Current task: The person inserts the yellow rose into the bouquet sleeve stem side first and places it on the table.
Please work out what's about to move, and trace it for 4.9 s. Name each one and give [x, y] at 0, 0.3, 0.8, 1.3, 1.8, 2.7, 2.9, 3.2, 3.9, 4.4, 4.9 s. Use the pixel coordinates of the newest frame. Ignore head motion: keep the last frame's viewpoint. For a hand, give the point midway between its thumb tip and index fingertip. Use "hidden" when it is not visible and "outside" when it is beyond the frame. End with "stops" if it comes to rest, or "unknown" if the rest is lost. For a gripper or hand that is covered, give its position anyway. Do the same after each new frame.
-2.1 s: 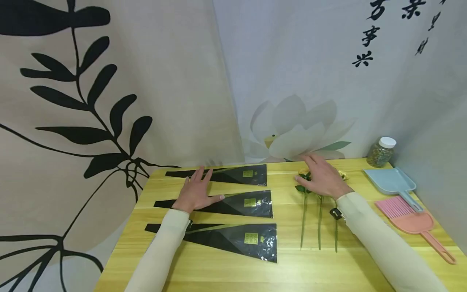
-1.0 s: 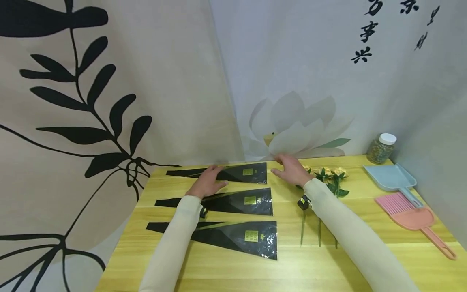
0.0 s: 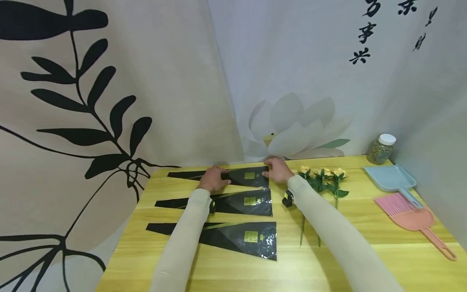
black bouquet sleeve: [233, 176] [233, 175] [234, 174] [234, 175] [234, 174] [234, 174] [233, 173] [234, 174] [235, 174] [218, 175] [223, 177]
left hand: [225, 176] [227, 175] [227, 175] [227, 175] [227, 175] [227, 175] [227, 175] [227, 175] [229, 175] [244, 170] [257, 172]

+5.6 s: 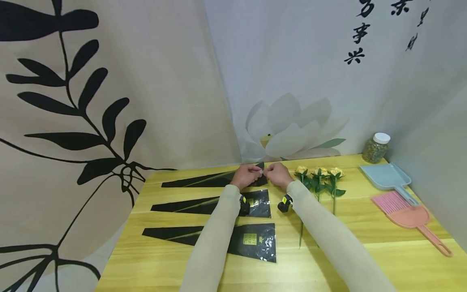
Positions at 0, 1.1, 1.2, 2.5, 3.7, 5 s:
yellow rose with stem: [301, 225] [301, 225] [301, 225] [301, 225] [296, 200] [291, 184]
right hand: [260, 175] [259, 173] [261, 173] [282, 181] [293, 202] [288, 190]

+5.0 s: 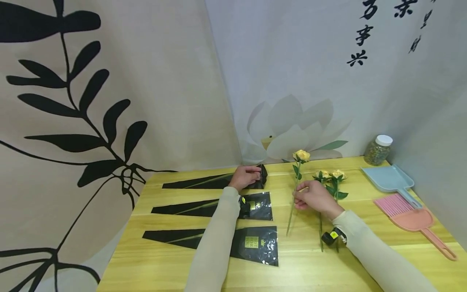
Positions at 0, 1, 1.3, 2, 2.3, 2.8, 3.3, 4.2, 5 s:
yellow rose with stem: [296, 188] [293, 161] [295, 159] [298, 158] [296, 159] [293, 162] [292, 161] [283, 165] [281, 167]
right hand: [290, 193] [286, 166] [285, 162] [286, 160] [285, 162] [282, 163] [281, 163] [272, 168] [271, 167]

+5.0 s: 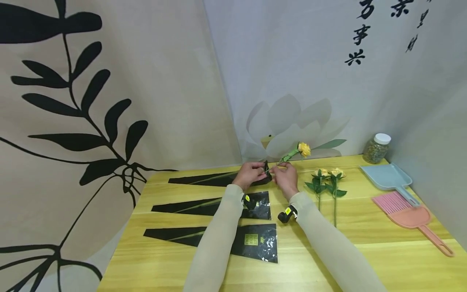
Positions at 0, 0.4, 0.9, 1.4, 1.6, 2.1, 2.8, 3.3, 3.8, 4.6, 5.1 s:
yellow rose with stem: [279, 164] [281, 163] [279, 165] [275, 164] [275, 164] [275, 165] [273, 165] [271, 165] stops

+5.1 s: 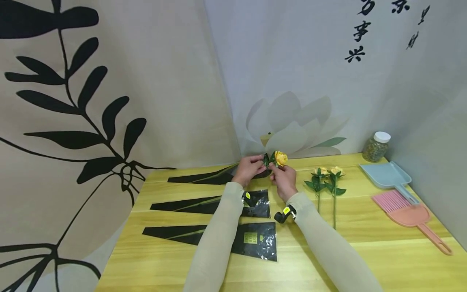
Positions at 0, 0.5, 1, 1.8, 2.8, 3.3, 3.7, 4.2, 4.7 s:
right hand: [266, 164] [264, 166] [266, 162] [270, 161] [266, 164] [262, 165] [260, 169] [258, 171] [257, 172]

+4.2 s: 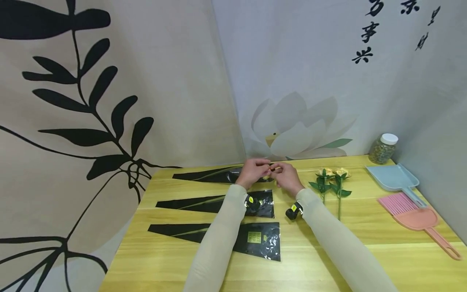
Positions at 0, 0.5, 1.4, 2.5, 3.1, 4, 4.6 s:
black bouquet sleeve: [217, 204] [217, 204] [217, 204] [217, 204] [217, 204] [233, 207] [235, 208]
left hand: [266, 164] [267, 165] [263, 163] [247, 171] [244, 171] [240, 200] [243, 201]
right hand: [263, 171] [262, 172] [269, 167] [269, 167] [272, 171] [263, 190] [264, 194]

